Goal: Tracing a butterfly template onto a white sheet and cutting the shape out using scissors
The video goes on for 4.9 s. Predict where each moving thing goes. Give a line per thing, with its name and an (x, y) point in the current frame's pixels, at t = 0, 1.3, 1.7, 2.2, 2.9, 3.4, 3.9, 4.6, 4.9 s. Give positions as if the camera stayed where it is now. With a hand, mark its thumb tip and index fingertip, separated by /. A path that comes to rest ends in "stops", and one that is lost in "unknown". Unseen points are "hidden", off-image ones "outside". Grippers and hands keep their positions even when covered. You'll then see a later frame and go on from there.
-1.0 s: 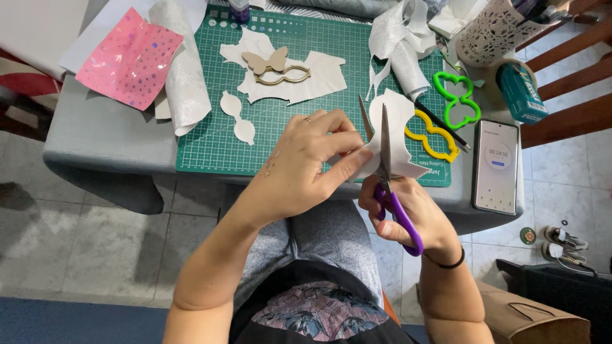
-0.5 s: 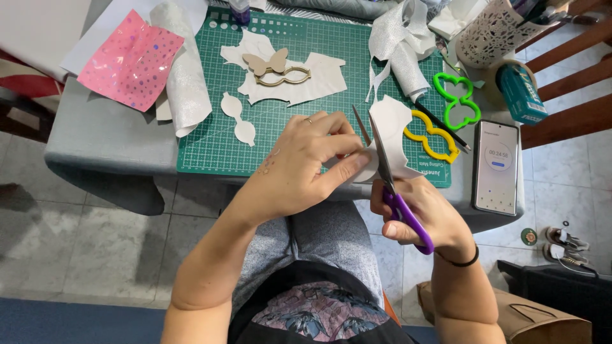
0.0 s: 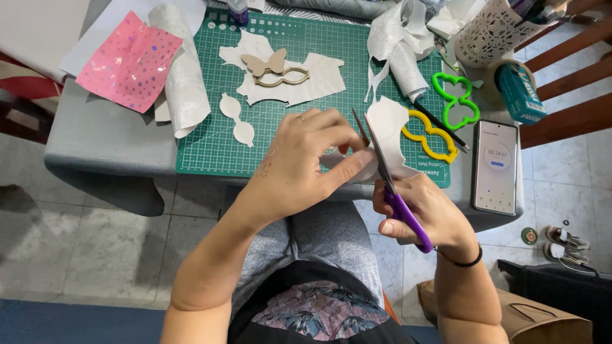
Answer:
purple-handled scissors: (388, 183) (378, 191) (377, 192) (371, 195) (369, 199) (369, 198) (363, 195) (363, 188) (364, 189)
white sheet piece with traced shape: (386, 141) (373, 143) (376, 148) (368, 149) (368, 152) (366, 151) (364, 151) (370, 161) (371, 162)
left hand: (366, 155)/(360, 158) (358, 150)/(360, 159) (364, 157)/(365, 166) (360, 160)/(360, 171) (362, 153)/(353, 165) (361, 151)/(354, 161) (357, 145)/(354, 157) (360, 155)/(361, 163) (361, 157)/(364, 167)
right hand: (373, 231)/(388, 218) (371, 248)/(359, 229) (363, 240)/(356, 220) (350, 234)/(350, 219) (343, 232)/(345, 217) (343, 224)/(348, 213) (339, 223)/(342, 216) (336, 222)/(325, 206) (342, 218)/(329, 213)

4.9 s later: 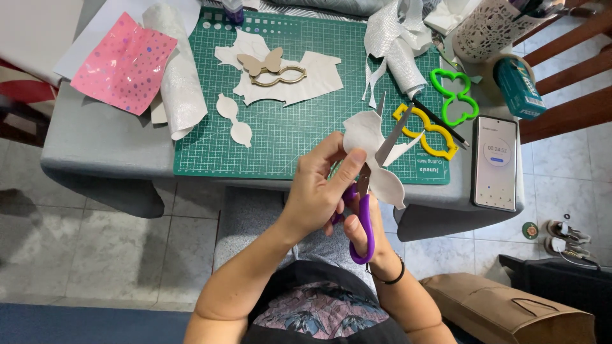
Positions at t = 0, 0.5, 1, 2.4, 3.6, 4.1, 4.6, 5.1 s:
purple-handled scissors: (364, 186) (367, 187) (368, 187) (375, 188) (380, 186) (382, 183) (386, 181) (390, 180)
left hand: (362, 154)/(365, 165) (364, 157)/(367, 166) (364, 162)/(367, 171) (360, 154)/(359, 172) (366, 153)/(365, 173) (366, 155)/(363, 176) (368, 156)/(361, 178) (368, 156)/(364, 173)
right hand: (343, 217)/(330, 212) (344, 225)/(327, 208) (356, 227)/(338, 206) (354, 241)/(356, 226) (362, 241)/(358, 214) (367, 235)/(369, 215) (380, 239)/(382, 213) (385, 232)/(395, 214)

